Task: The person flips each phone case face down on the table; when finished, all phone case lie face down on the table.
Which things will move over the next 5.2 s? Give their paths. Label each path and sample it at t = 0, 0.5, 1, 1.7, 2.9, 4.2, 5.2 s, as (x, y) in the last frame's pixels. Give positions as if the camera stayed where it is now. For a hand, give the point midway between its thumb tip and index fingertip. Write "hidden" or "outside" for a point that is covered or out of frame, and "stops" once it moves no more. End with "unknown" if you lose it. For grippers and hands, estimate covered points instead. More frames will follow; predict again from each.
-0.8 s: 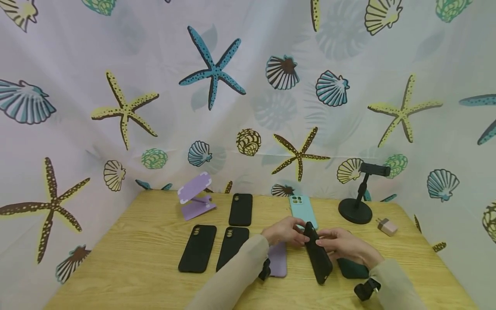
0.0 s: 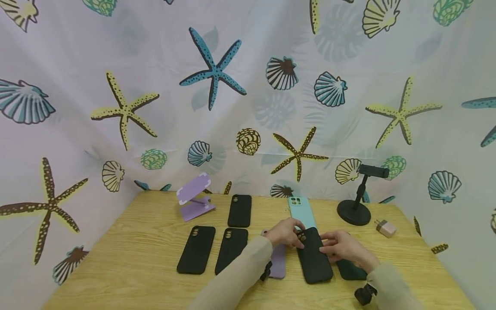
left hand: (286, 230) (284, 230) (285, 229) (305, 228) (316, 230) (323, 238) (321, 241)
right hand: (298, 234) (299, 237) (301, 236) (325, 235) (327, 239) (328, 225) (335, 235)

